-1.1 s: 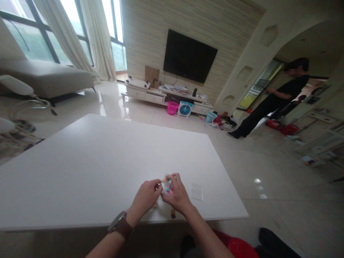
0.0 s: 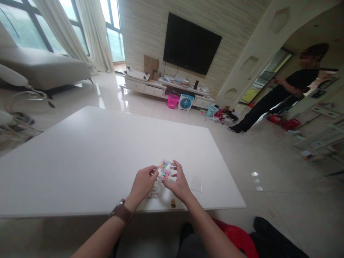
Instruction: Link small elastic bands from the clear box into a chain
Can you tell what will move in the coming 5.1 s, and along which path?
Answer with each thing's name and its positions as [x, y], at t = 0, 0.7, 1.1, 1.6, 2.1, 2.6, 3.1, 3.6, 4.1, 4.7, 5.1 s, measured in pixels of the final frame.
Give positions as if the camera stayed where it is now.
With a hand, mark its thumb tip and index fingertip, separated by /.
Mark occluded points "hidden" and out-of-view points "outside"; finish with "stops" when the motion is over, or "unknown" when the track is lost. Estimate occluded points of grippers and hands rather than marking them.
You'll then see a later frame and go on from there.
clear plastic box: [165, 171] [166, 170] [174, 167] [180, 168] [179, 171] [179, 171] [179, 172] [178, 176] stops
bunch of small colorful elastic bands: [165, 171] [166, 170] [174, 167] [181, 167] [182, 170] [182, 170] [181, 171] [180, 175] [180, 175] [169, 174] [169, 174]
right hand: [164, 181]/[173, 161] [164, 180]/[172, 162] [169, 175]/[177, 160] [177, 174]/[183, 161] [178, 177]/[183, 163] [178, 178]/[182, 164] [179, 180]/[181, 164] [178, 182]/[179, 167] stops

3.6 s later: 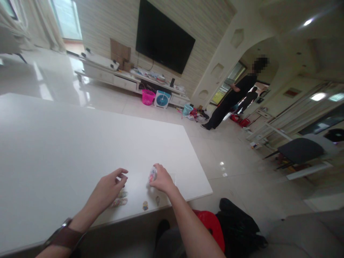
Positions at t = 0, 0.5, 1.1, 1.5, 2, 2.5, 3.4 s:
clear plastic box: [152, 176] [153, 176] [152, 177] [152, 177] [151, 179] [150, 178] [167, 169]
bunch of small colorful elastic bands: [153, 176] [153, 176] [140, 176] stops
right hand: [152, 183]/[152, 167] [151, 183]/[153, 166] [152, 183]/[153, 166] [153, 183]/[151, 166] [153, 184]/[148, 170] [152, 184]/[146, 169] [169, 174]/[170, 159]

